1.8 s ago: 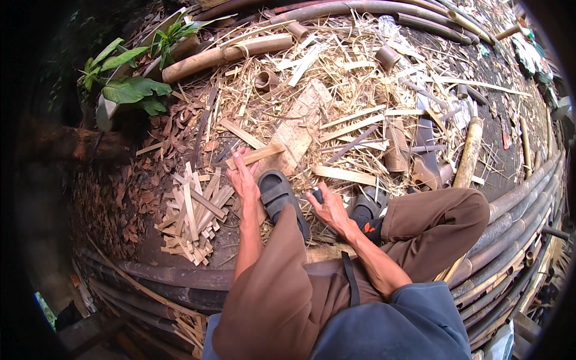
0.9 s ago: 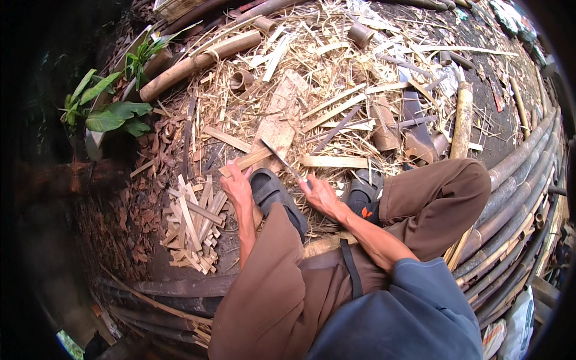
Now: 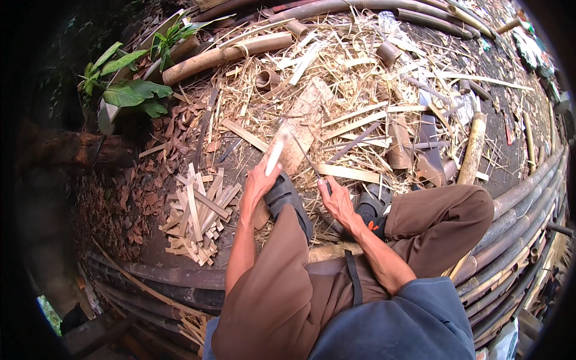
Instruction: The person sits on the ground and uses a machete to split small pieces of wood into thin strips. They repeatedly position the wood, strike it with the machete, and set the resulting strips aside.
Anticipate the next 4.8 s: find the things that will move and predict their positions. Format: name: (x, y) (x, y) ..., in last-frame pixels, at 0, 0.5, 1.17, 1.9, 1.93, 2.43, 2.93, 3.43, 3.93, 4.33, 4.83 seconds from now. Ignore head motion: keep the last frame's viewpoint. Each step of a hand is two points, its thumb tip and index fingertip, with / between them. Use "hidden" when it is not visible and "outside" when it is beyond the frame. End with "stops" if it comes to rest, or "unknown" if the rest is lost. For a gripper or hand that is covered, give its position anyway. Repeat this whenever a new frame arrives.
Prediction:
machete with black handle: (307, 157) (293, 171) (288, 181) (306, 170) (305, 171) (314, 166) (316, 167) (308, 166) (284, 183) (304, 172) (307, 144)
flat bamboo strip: (275, 155) (250, 177) (269, 167) (269, 167) (268, 170) (186, 215) stops
flat bamboo strip: (245, 135) (245, 135) (245, 135) (245, 135) (245, 135) (245, 135) (246, 133) (225, 142) (256, 164) (272, 149) (270, 136)
left hand: (277, 164)/(270, 166) (239, 183)/(247, 183) (247, 169)/(243, 167) (246, 175)/(242, 169) (244, 179)/(239, 173) (223, 221)/(214, 221) (260, 143)/(248, 143) (232, 133)/(231, 130) (248, 157)/(254, 154) (263, 150)/(263, 142) (271, 141)/(281, 133)
right hand: (320, 183)/(324, 186) (307, 193)/(316, 196) (302, 197)/(310, 199) (314, 196)/(320, 198) (317, 194)/(321, 197) (325, 185)/(328, 194) (327, 189)/(330, 198) (324, 188)/(328, 197) (302, 200)/(309, 199) (313, 196)/(318, 195) (316, 177)/(318, 163)

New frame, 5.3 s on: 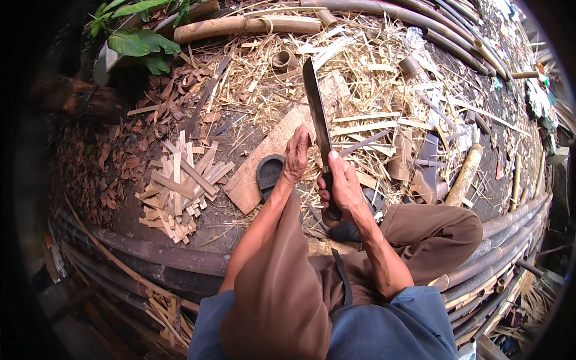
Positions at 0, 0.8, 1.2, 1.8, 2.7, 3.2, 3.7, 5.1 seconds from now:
machete with black handle: (321, 135) (324, 138) (317, 124) (311, 114) (309, 123) (297, 126) (318, 148) (307, 147)
flat bamboo strip: (307, 140) (312, 141) (312, 138) (312, 139) (300, 146) (300, 146) (318, 160) (319, 158)
left hand: (302, 132)/(311, 140) (309, 134)/(318, 138) (305, 134)/(316, 140) (308, 132)/(317, 138) (277, 144)/(292, 149) (290, 143)/(295, 151) (339, 174)/(321, 175) (330, 194)/(324, 191)
right hand: (331, 154)/(320, 164) (331, 155)/(323, 171) (323, 159)/(319, 141) (324, 157)/(323, 139) (321, 161)/(322, 145) (313, 163)/(313, 154) (326, 186)/(331, 189) (323, 181)/(327, 169)

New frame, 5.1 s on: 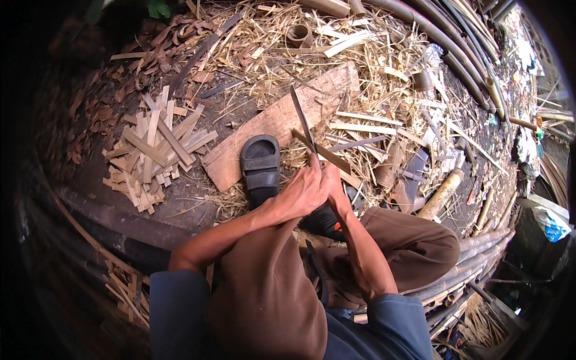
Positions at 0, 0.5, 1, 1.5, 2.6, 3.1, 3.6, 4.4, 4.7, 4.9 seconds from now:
machete with black handle: (308, 135) (301, 136) (297, 186) (297, 186) (297, 186) (297, 186) (290, 155) (299, 160) (300, 156) (269, 151)
flat bamboo strip: (320, 151) (264, 147) (261, 146) (238, 150) (139, 158) (141, 167) stops
thin split bamboo strip: hidden (334, 155) (334, 155) (334, 155) (326, 143) (306, 151) (250, 130) (263, 150) (257, 128) (272, 127)
left hand: (322, 190)/(317, 186) (255, 151)/(260, 154) (258, 142)/(267, 154) (218, 160)/(225, 163) (152, 179)/(143, 174) (299, 132)/(297, 121) (253, 117)/(250, 111) (267, 131)/(272, 139) (226, 126)/(236, 129) (241, 123)/(246, 131)
right hand: (310, 171)/(316, 159) (303, 158)/(311, 165) (296, 180)/(297, 184) (306, 164)/(307, 164) (335, 154)/(340, 145) (311, 166)/(304, 165) (293, 187)/(303, 167) (306, 179)/(315, 173) (298, 178)/(305, 173) (284, 183)/(291, 178)

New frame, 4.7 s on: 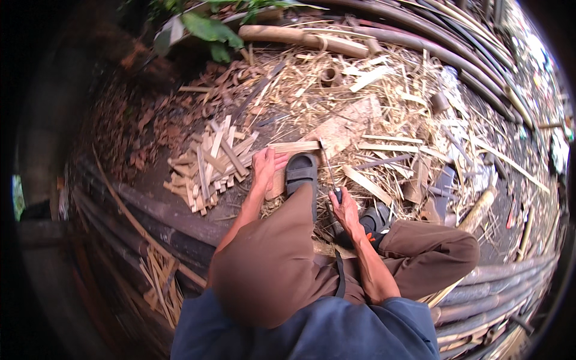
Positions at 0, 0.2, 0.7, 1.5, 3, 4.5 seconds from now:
machete with black handle: (329, 173) (302, 164) (314, 169) (335, 171) stops
thin split bamboo strip: (293, 147) (304, 146) (303, 143) (262, 137) hidden hidden
pile of short bamboo strips: (212, 165) (212, 165) (212, 165) (212, 165) (205, 171) (195, 169)
left hand: (270, 146)/(278, 150) (281, 144)/(286, 151) (285, 140)/(289, 149) (240, 156)/(249, 153) (245, 162)/(219, 149) (224, 163)/(209, 149)
right hand: (329, 194)/(337, 191) (316, 194)/(322, 192) (323, 189)/(328, 193) (342, 188)/(343, 193) (339, 196)/(343, 203) (339, 197)/(345, 202)

